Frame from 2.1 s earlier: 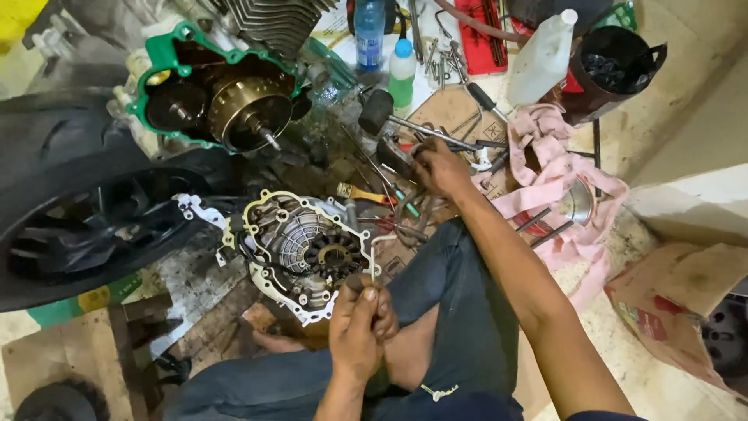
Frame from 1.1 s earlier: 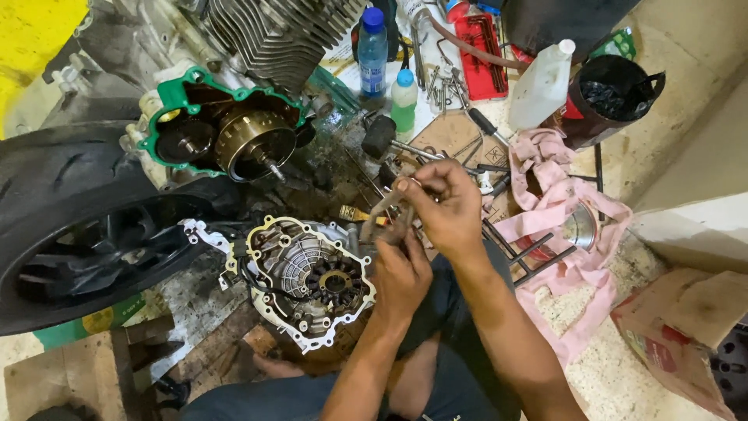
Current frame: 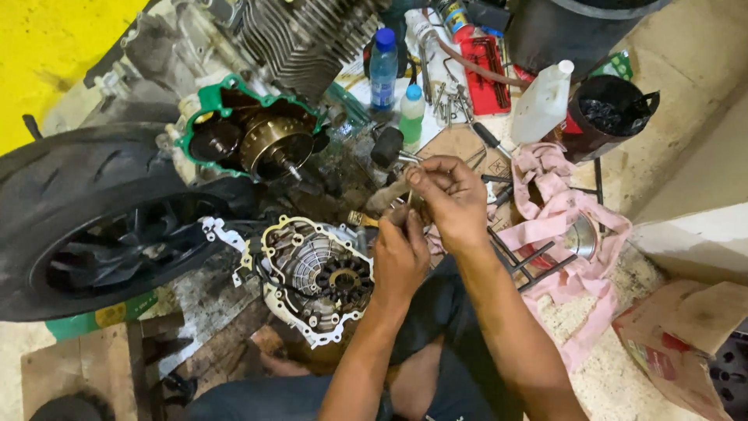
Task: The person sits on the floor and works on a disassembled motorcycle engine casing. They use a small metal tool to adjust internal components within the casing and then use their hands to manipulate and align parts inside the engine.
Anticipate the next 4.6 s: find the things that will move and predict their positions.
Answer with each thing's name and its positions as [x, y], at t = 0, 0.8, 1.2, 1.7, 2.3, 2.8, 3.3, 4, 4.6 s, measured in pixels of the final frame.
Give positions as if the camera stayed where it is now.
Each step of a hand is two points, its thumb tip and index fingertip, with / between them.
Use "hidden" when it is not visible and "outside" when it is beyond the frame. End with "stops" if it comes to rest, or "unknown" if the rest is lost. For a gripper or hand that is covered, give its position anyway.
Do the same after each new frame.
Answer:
silver L-shaped hex key: [410, 198] [377, 239] [271, 262] [182, 319] [229, 294] [232, 293] [223, 296] hidden hidden
silver engine casing cover: [313, 277] [313, 277] [313, 277] [313, 277] [297, 266] [292, 268] [304, 265] stops
round black stator coil: [344, 281] [344, 281] [344, 281] [325, 282] [340, 266] [340, 264] [361, 262] [367, 251] [355, 277]
dirty gray-brown rag strip: [389, 194] [392, 251] [414, 253] hidden hidden hidden hidden hidden hidden
left hand: [414, 214]/[410, 215] [372, 223]/[369, 214] [272, 269]/[277, 261] [143, 310]/[161, 297] [250, 283]/[238, 284] [250, 285]/[244, 282] [244, 283]/[239, 271] [248, 268]/[242, 259] [255, 271]/[244, 259]
right hand: [415, 172]/[424, 163] [407, 233]/[420, 228] [430, 241]/[437, 238] [339, 283]/[294, 274] [348, 267]/[312, 270] [371, 281]/[312, 270] [383, 303]/[312, 246] [391, 289]/[313, 227] [356, 314]/[317, 259]

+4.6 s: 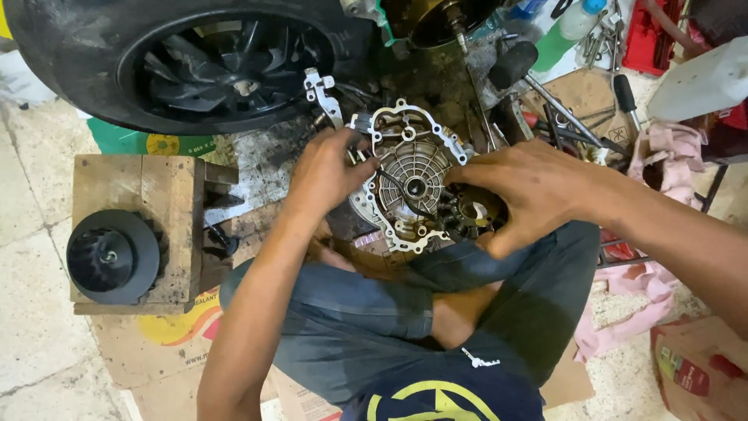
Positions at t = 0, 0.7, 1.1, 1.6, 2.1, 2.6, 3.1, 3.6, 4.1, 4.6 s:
round black stator coil: [472, 209] [419, 226] [421, 217] [407, 222] [406, 220] [406, 222] [412, 219] [411, 215] [421, 210] [445, 199]
left hand: [372, 165]/[362, 148] [383, 169]/[365, 145] [378, 175]/[365, 147] [380, 170]/[361, 145] [378, 178]/[362, 146] [372, 180]/[350, 159] [375, 187]/[365, 202] [379, 197]/[367, 193] stops
right hand: [495, 246]/[454, 177] [443, 233]/[391, 194] [443, 218]/[387, 191] [430, 229]/[381, 189] [423, 222]/[385, 189] [413, 217]/[382, 210] [426, 216]/[384, 207] [433, 201]/[386, 210] [445, 213]/[398, 204] [464, 228]/[416, 178]

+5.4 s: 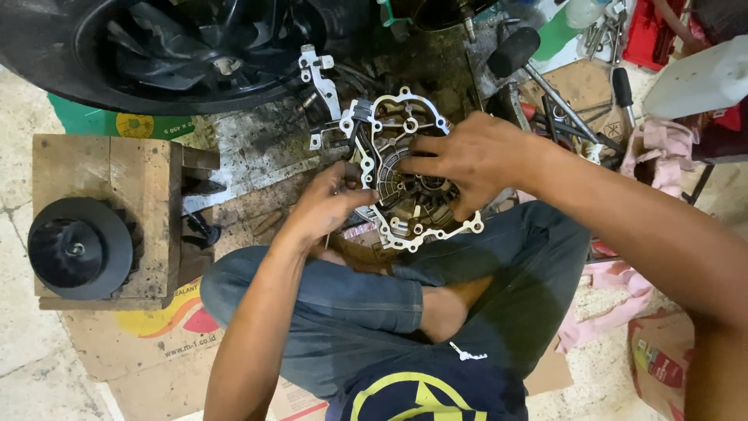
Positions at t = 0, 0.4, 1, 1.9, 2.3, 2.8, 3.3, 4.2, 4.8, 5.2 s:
silver L-shaped hex key: [327, 239] [326, 239] [322, 241] hidden hidden [336, 196] [337, 191] [441, 227] [512, 251] [553, 202]
silver engine casing cover: [411, 170] [409, 171] [407, 171] [410, 173] [407, 174] [403, 178] [401, 181] [410, 187] stops
round black stator coil: [435, 184] [420, 191] [417, 181] [409, 186] [408, 187] [408, 189] [406, 191] [416, 193] stops
left hand: [376, 200]/[360, 188] [372, 185]/[360, 186] [370, 182]/[360, 186] [372, 180]/[362, 184] [367, 175]/[359, 184] [368, 183]/[358, 190] [365, 186]/[358, 194] [348, 269]/[366, 261] [340, 300]/[343, 264] [306, 243]/[303, 225]
right hand: [463, 208]/[410, 167] [455, 204]/[397, 176] [442, 211]/[416, 147] [428, 215]/[407, 156] [426, 213]/[408, 157] [432, 215]/[411, 152] [432, 205]/[417, 158] [416, 324]/[410, 278] [518, 277]/[513, 280] [556, 225]/[558, 222]

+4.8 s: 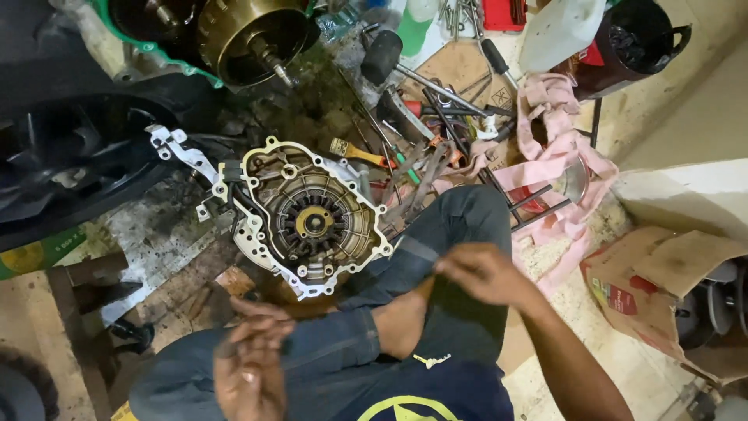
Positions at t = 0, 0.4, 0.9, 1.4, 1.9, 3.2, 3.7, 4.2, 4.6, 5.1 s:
silver L-shaped hex key: [421, 250] [448, 188] [406, 223] [425, 204] [425, 204] hidden hidden hidden hidden hidden
silver engine casing cover: [307, 216] [307, 216] [307, 216] [307, 216] [307, 216] [316, 201] stops
straight steel punch rod: hidden hidden hidden hidden hidden [281, 196] [264, 205] [266, 205] [255, 204] [253, 190]
left hand: [253, 367]/[248, 327] [221, 310]/[217, 290] [214, 303]/[214, 290] [228, 307]/[223, 293] [238, 299]/[227, 285] [272, 238]/[249, 218] [265, 235]/[245, 215] stops
right hand: [441, 270]/[440, 273] [464, 206]/[469, 200] [426, 213]/[422, 207] [470, 226]/[509, 177] [458, 168]/[462, 166] [254, 204]/[254, 197] [251, 212]/[239, 204] [257, 209]/[244, 206] [243, 214]/[229, 210] [241, 202]/[236, 199]

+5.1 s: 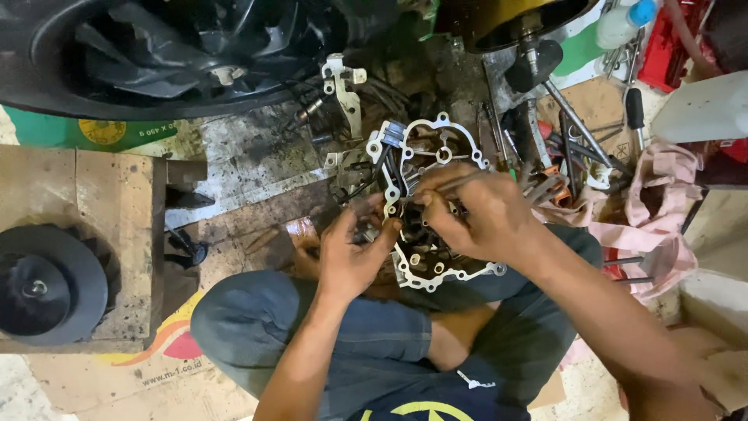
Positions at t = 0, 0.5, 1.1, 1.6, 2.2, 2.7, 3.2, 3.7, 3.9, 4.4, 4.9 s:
straight steel punch rod: [446, 187] [473, 181] [459, 176] [412, 163] [459, 177] [446, 191] [447, 162] [477, 184] [489, 196] [457, 210] [450, 218]
left hand: [395, 222]/[376, 195] [391, 215]/[376, 195] [396, 210]/[389, 211] [398, 212]/[389, 211] [391, 207]/[386, 210] [391, 208]/[387, 211] [398, 210]/[390, 212] [397, 213]/[392, 209] [394, 223]/[391, 210] [393, 216]/[386, 208] [393, 218]/[385, 213]
right hand: [425, 193]/[422, 188] [450, 184]/[445, 179] [436, 185]/[443, 188] [411, 179]/[409, 176] [439, 184]/[430, 183] [424, 186]/[419, 178] [418, 158]/[413, 149] [440, 182]/[441, 167] [461, 197]/[464, 186] [425, 212]/[431, 203] [420, 216]/[422, 210]

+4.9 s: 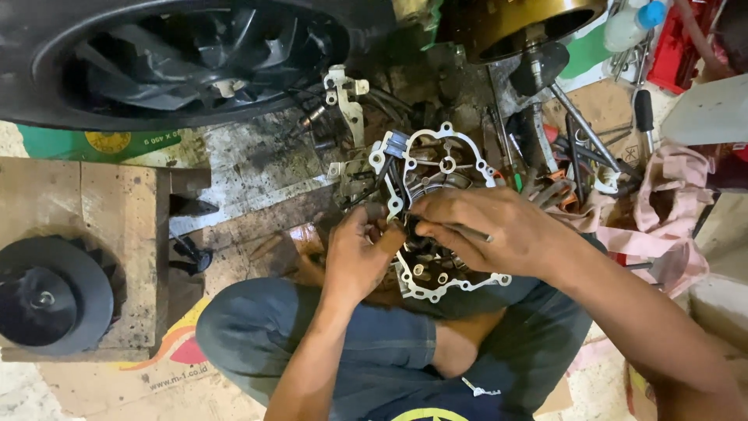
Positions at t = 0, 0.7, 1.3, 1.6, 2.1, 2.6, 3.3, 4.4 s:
straight steel punch rod: [456, 228] [437, 242] [452, 194] [451, 219] [433, 220] [430, 227] [477, 330] [459, 307]
left hand: [397, 224]/[388, 217] [393, 225]/[388, 220] [386, 246]/[391, 234] [385, 242]/[387, 225] [384, 240]/[384, 226] [383, 241]/[384, 222] [389, 243]/[383, 222] [386, 250]/[381, 225]
right hand: [425, 225]/[427, 221] [419, 224]/[415, 228] [424, 203]/[419, 200] [417, 224]/[410, 226] [407, 221]/[403, 220] [410, 225]/[431, 238] [433, 300]/[433, 283] [452, 306]/[453, 286]

